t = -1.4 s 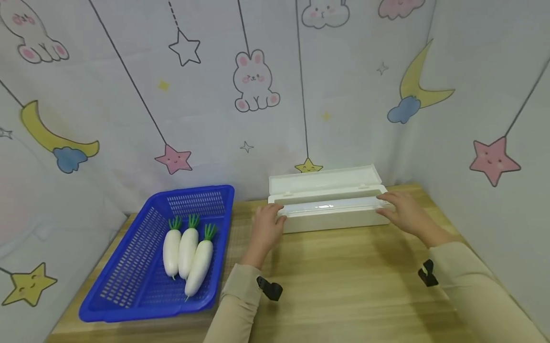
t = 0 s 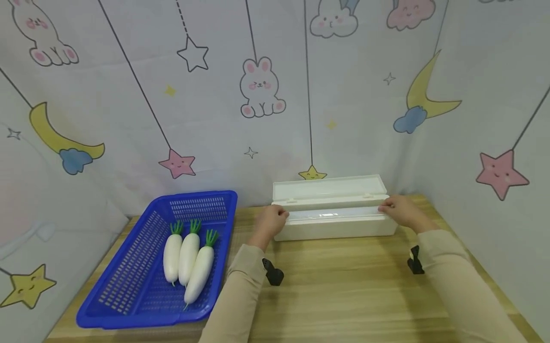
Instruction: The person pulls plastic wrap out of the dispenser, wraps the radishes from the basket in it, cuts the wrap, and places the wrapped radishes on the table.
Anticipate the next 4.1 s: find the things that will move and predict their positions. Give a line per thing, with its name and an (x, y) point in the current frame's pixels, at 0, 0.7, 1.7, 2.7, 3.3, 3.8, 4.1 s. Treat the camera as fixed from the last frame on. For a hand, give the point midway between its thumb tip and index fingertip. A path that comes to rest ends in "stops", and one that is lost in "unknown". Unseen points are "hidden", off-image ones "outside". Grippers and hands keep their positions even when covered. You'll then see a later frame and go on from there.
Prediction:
clear plastic wrap sheet: (333, 212) (334, 207) (335, 200) (337, 190) (339, 184) (339, 179) (340, 176)
left hand: (283, 215) (282, 201) (280, 186) (277, 167) (275, 153) (273, 141) (272, 134)
right hand: (373, 209) (374, 196) (381, 176) (388, 156) (393, 141) (398, 127) (401, 119)

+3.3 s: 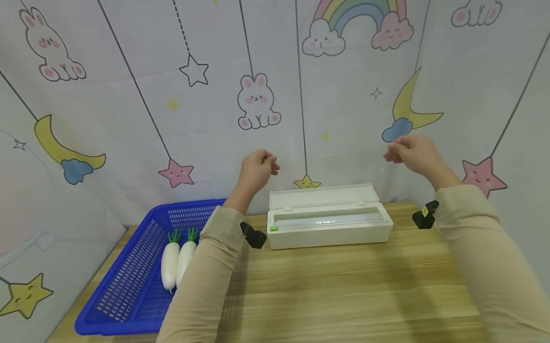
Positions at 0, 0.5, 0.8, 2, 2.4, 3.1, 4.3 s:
clear plastic wrap sheet: (332, 190) (331, 185) (332, 182) (343, 192) (354, 223) (354, 270) (345, 289)
left hand: (271, 161) (269, 150) (268, 143) (276, 166) (284, 224) (292, 323) outside
right hand: (380, 149) (384, 136) (386, 129) (427, 150) (460, 212) (455, 307) outside

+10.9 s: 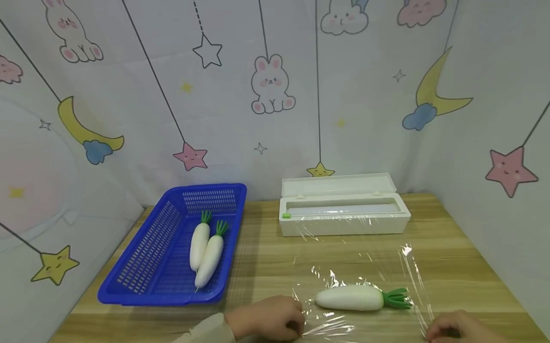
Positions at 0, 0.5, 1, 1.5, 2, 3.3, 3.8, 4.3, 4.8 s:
white radish with green top: (358, 298) (358, 298) (358, 298) (358, 298) (358, 298) (354, 276) (351, 270) (346, 260) (343, 254)
clear plastic wrap sheet: (358, 276) (356, 271) (353, 269) (353, 268) (355, 269) (350, 255) (348, 251) (342, 246) (341, 246)
left hand: (291, 332) (291, 294) (290, 289) (292, 288) (326, 302) (334, 278) (330, 266) (326, 259) (319, 249)
right hand: (422, 337) (416, 298) (405, 281) (404, 287) (378, 283) (354, 276) (350, 268) (346, 258) (345, 249)

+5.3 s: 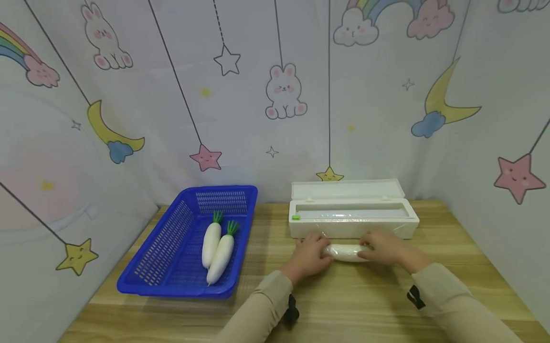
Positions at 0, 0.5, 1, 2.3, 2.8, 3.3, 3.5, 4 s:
green slide cutter: (296, 217) (296, 217) (296, 217) (296, 218) (318, 218) (413, 219) stops
left hand: (326, 248) (324, 249) (312, 233) (294, 217) (295, 217) stops
right hand: (353, 250) (355, 249) (352, 246) (293, 219) (316, 218) (407, 217) stops

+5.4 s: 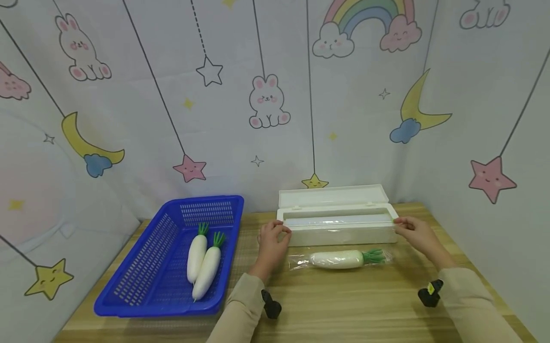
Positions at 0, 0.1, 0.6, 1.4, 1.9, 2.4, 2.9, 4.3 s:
left hand: (286, 233) (287, 234) (286, 245) (287, 264) (289, 261) (290, 246) (298, 260) (300, 265)
right hand: (386, 224) (387, 225) (392, 238) (393, 261) (384, 259) (382, 246) (379, 255) (383, 244)

